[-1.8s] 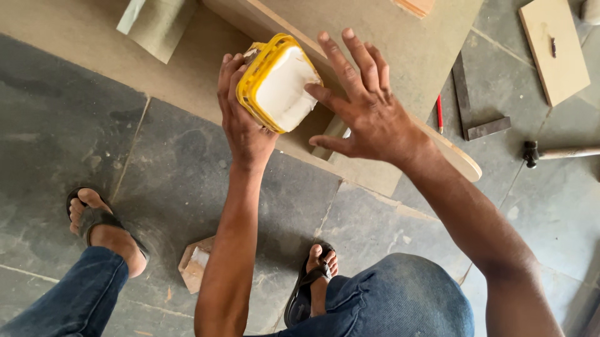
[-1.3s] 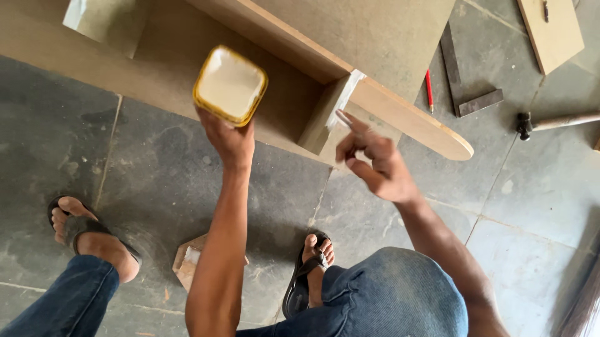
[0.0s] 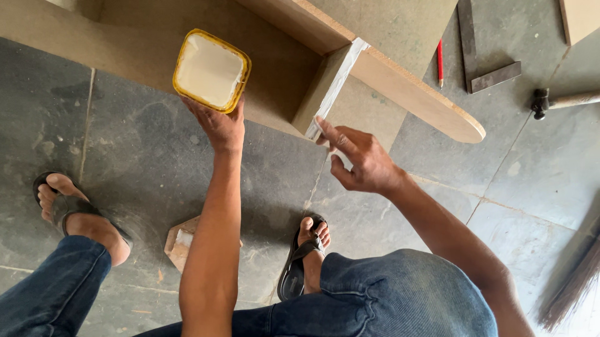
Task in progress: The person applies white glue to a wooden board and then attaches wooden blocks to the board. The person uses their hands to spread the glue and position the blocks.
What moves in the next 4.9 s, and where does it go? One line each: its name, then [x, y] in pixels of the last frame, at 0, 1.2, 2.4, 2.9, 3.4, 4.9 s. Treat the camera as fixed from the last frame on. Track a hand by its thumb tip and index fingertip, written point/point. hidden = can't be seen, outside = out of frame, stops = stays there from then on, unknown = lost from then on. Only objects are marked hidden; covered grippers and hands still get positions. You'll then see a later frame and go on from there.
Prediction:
yellow glue tub: [212, 71] [212, 59] stops
left hand: [242, 95]/[187, 93] [244, 90]/[200, 58] outside outside outside outside
right hand: [332, 151]/[317, 127] [274, 60]/outside outside outside outside outside

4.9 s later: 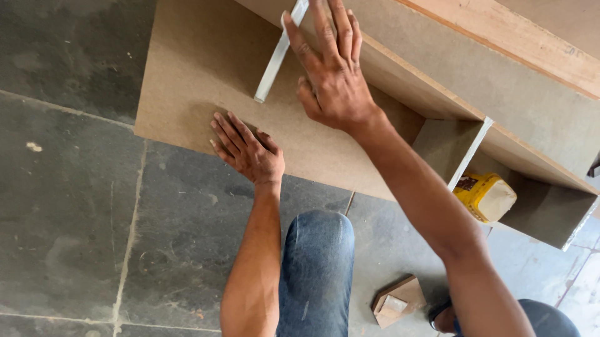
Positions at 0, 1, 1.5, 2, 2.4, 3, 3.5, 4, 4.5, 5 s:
left hand: [259, 131]/[227, 113] [255, 127]/[226, 110] [237, 120]/[206, 104] [307, 126]/[283, 113] [498, 191]/[494, 162] [502, 186]/[495, 155] [495, 188]/[486, 159] [498, 187]/[486, 158] [497, 187]/[484, 155] [495, 191]/[481, 156]
right hand: [315, 73]/[290, 22] [345, 169]/[325, 117] [430, 247]/[423, 206] [520, 249]/[529, 207] [563, 184]/outside [550, 203]/[544, 159] [580, 183]/[566, 144] [569, 200]/[559, 168] [569, 196]/[580, 164] [550, 219]/[575, 179]

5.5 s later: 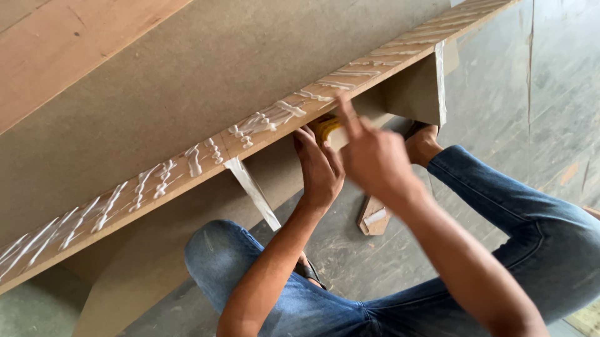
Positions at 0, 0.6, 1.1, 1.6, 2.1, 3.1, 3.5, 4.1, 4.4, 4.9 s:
yellow glue tub: [328, 129] [328, 129] [328, 129] [328, 136] [388, 171] [387, 176] stops
small angular wooden offcut: [374, 218] [374, 218] [374, 218] [374, 218] [412, 201] [427, 184] stops
left hand: [332, 144]/[297, 119] [328, 145]/[297, 122] [312, 145]/[302, 120] [297, 136]/[303, 130] [360, 164]/[364, 165] [329, 197]/[323, 196] [287, 206]/[257, 212] [250, 238]/[236, 228] [181, 336]/[167, 326] [121, 281]/[113, 282]
right hand: [353, 146]/[349, 96] [372, 119]/[357, 59] [369, 122]/[358, 90] [362, 232]/[396, 213] [390, 204]/[431, 202] [400, 161]/[437, 142] [396, 96]/[411, 80] [399, 98]/[405, 89] [396, 101]/[410, 92] [389, 118]/[406, 101]

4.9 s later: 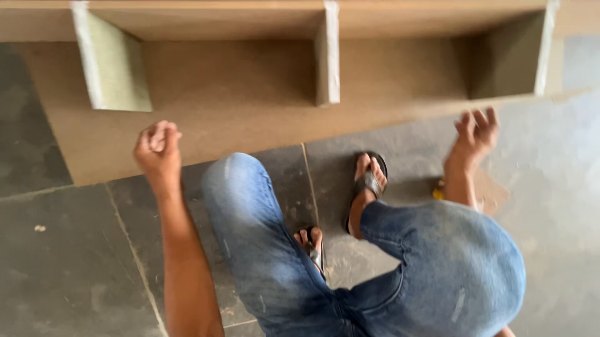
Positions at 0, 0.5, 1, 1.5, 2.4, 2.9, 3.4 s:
long wooden board with three divider blocks: [329, 21] [333, 26] [330, 21] outside hidden hidden hidden
left hand: [169, 127]/[162, 129] [133, 96]/[116, 92] [116, 88]/[90, 91] [83, 100]/[64, 110] unknown
right hand: [468, 117]/[491, 109] [492, 93]/[510, 84] [503, 72]/[516, 71] [593, 42]/outside unknown

